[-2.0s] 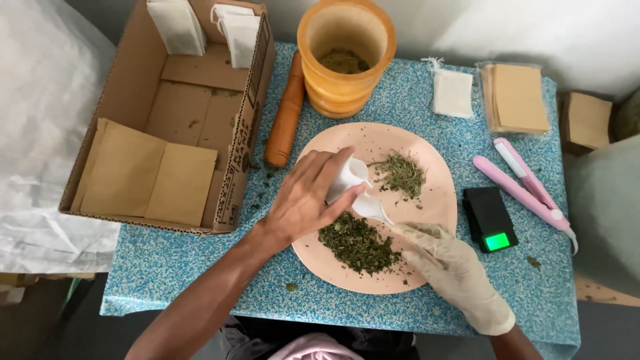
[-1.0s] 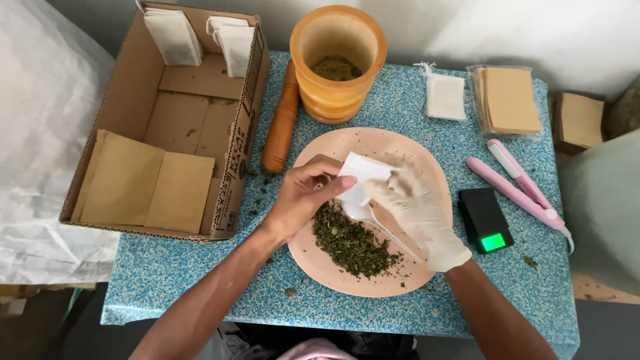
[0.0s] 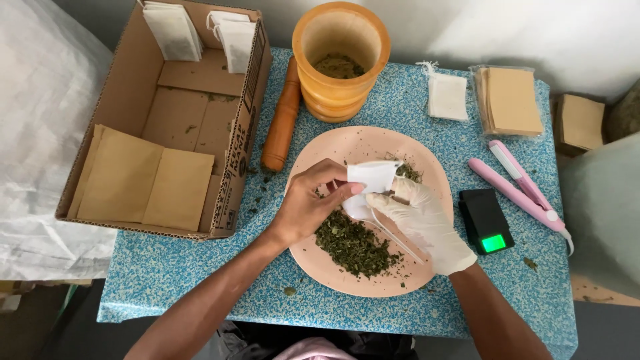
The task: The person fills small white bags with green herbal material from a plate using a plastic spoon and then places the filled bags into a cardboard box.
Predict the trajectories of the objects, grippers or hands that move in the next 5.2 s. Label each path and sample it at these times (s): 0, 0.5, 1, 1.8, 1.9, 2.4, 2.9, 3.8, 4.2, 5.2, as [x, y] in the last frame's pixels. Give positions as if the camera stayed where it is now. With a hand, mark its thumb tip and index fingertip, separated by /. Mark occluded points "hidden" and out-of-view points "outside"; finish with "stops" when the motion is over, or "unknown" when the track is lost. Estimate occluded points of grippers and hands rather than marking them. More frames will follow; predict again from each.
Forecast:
small white tea bag: [369, 179] [368, 177] [369, 180] [376, 187] [378, 188] [371, 183] [362, 172] [354, 184] [349, 186] [339, 176]
white plastic spoon: [380, 224] [380, 224] [380, 224] [380, 224] [380, 224] [380, 224] [380, 224] [380, 224] [380, 224] [385, 207]
left hand: [359, 190]/[362, 178] [355, 185]/[358, 180] [360, 193]/[357, 195] [360, 190]/[356, 198] [361, 191]/[356, 197] [355, 185]/[349, 191] [356, 191]/[351, 191] [353, 187]/[363, 175] [347, 182]/[348, 176] [335, 173]/[335, 167]
right hand: [364, 201]/[370, 179] [364, 185]/[374, 168] [372, 186]/[379, 175] [347, 217]/[357, 189] [352, 211]/[359, 187] [358, 206]/[366, 189] [365, 198]/[370, 183] [351, 207]/[362, 197] [373, 220]/[380, 201] [415, 291]/[385, 213]

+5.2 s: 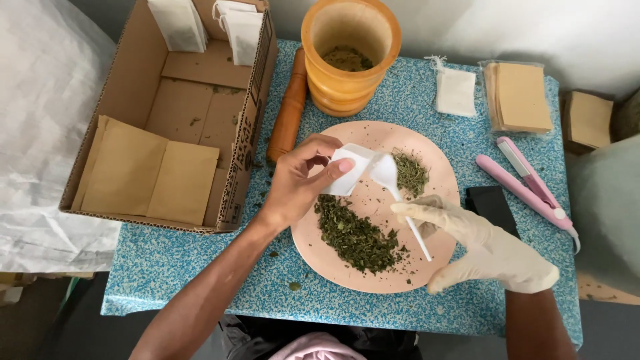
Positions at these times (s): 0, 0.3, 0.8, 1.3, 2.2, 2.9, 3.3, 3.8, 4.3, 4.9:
small white tea bag: [349, 169] [348, 173] [354, 183] [355, 182] [354, 196] [360, 181] [354, 175] [356, 179] [353, 173] [351, 181]
white plastic spoon: [399, 200] [424, 196] [415, 211] [416, 210] [435, 172] [419, 177] [400, 182] [397, 178] [398, 190] [443, 162]
left hand: [345, 166]/[345, 160] [348, 169]/[346, 165] [358, 178]/[353, 177] [359, 181]/[352, 181] [363, 195]/[364, 183] [352, 168]/[362, 174] [348, 159]/[354, 165] [353, 166]/[355, 166] [351, 164]/[353, 162] [353, 172]/[355, 169]
right hand: [424, 285]/[395, 207] [448, 196]/[439, 186] [434, 204]/[420, 202] [435, 195]/[428, 206] [464, 159]/[456, 165] [439, 190]/[428, 173] [423, 178]/[416, 178] [391, 177]/[384, 178] [414, 177]/[408, 181] [489, 148]/[488, 159]

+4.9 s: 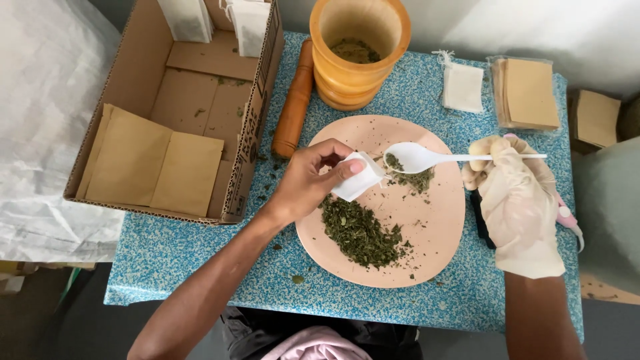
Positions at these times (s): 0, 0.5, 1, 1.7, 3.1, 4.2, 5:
white plastic spoon: [450, 158] [428, 170] [451, 160] [408, 199] [458, 166] [403, 230] [403, 230]
left hand: [359, 167]/[361, 164] [359, 164]/[366, 165] [351, 156]/[361, 159] [356, 161]/[356, 159] [358, 164]/[362, 165] [351, 162]/[353, 158] [362, 163]/[364, 161]
right hand: [497, 145]/[495, 156] [447, 171]/[431, 164] [473, 158]/[464, 152] [430, 183]/[420, 188] [480, 179]/[473, 164] [407, 227]/[408, 200] [367, 192]/[372, 171]

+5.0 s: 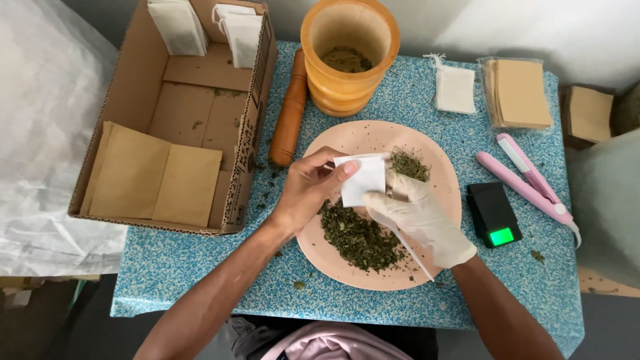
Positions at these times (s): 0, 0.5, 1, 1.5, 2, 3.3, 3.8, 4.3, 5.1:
small white tea bag: [362, 180] [377, 172] [388, 167] [381, 167] [375, 179] [375, 189] [474, 185] [491, 198] [491, 198]
left hand: [356, 171]/[357, 168] [365, 186]/[367, 174] [369, 187]/[366, 171] [365, 185]/[365, 178] [368, 191]/[367, 189] [369, 192]/[364, 200] [361, 184]/[365, 174] [357, 178]/[358, 170] [357, 180]/[359, 171]
right hand: [363, 198]/[367, 177] [365, 190]/[368, 172] [367, 192]/[374, 179] [376, 193]/[378, 179] [375, 177]/[382, 174] [389, 173]/[395, 167] [493, 178]/[496, 173] [545, 190]/[579, 181] [519, 189]/[531, 186]

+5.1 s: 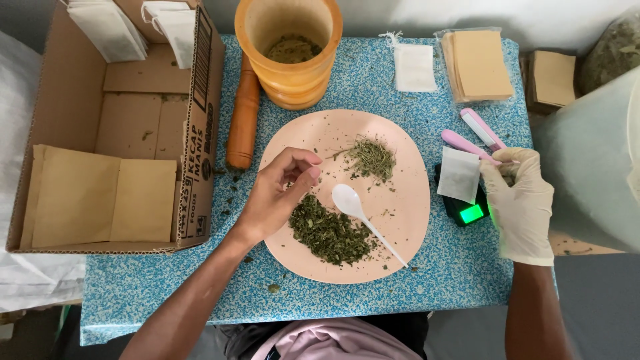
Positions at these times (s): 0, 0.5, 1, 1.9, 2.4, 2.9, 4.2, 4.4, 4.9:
small white tea bag: [459, 175] [462, 174] [390, 179] [262, 163] [158, 31] [195, 48] [178, 51] [182, 39] [182, 39]
left hand: [317, 174]/[319, 164] [317, 174]/[321, 165] [346, 203]/[348, 172] [254, 161]/[253, 152] [152, 30]/[138, 35] [200, 62]/[173, 33] [190, 76]/[166, 54] [163, 68]/[160, 75] [289, 157]/[291, 149]
right hand: [486, 163]/[497, 159] [471, 164]/[490, 159] [403, 179]/[418, 152] [276, 153]/[262, 138] [148, 9]/[151, 10] [203, 22]/[206, 25] [169, 29]/[176, 30] [154, 45]/[174, 47] [351, 143]/[351, 139]

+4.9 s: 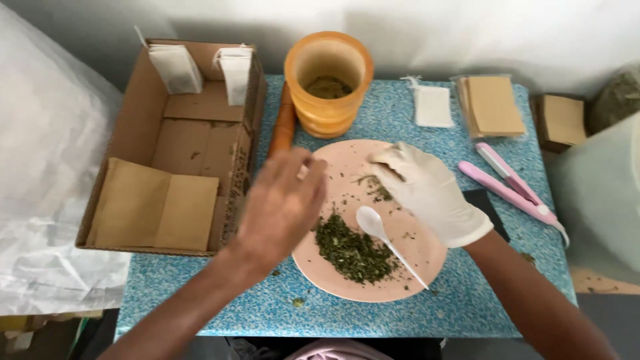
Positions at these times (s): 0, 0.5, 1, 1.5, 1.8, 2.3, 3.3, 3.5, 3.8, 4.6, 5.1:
small white tea bag: [433, 106] [433, 106] [433, 106] [433, 106] [433, 106] [430, 105] [381, 194] [379, 211] [376, 224] [381, 224] [366, 186]
left hand: [322, 176]/[325, 168] [396, 198]/[398, 195] [393, 193]/[394, 191] [411, 177]/[414, 171] [416, 147]/[422, 140] [420, 127]/[424, 123] [376, 173]/[364, 178] [372, 189]/[366, 190] [376, 200]/[361, 204] [377, 210]/[374, 206] [360, 200]/[367, 197]
right hand: [376, 167]/[375, 164] [500, 224]/[498, 211] [502, 230]/[499, 212] [504, 230]/[499, 212] [505, 219]/[498, 208] [443, 147]/[441, 135] [378, 183]/[384, 178] [372, 199]/[378, 188] [369, 209]/[368, 184] [378, 210]/[381, 190] [386, 198]/[390, 188]

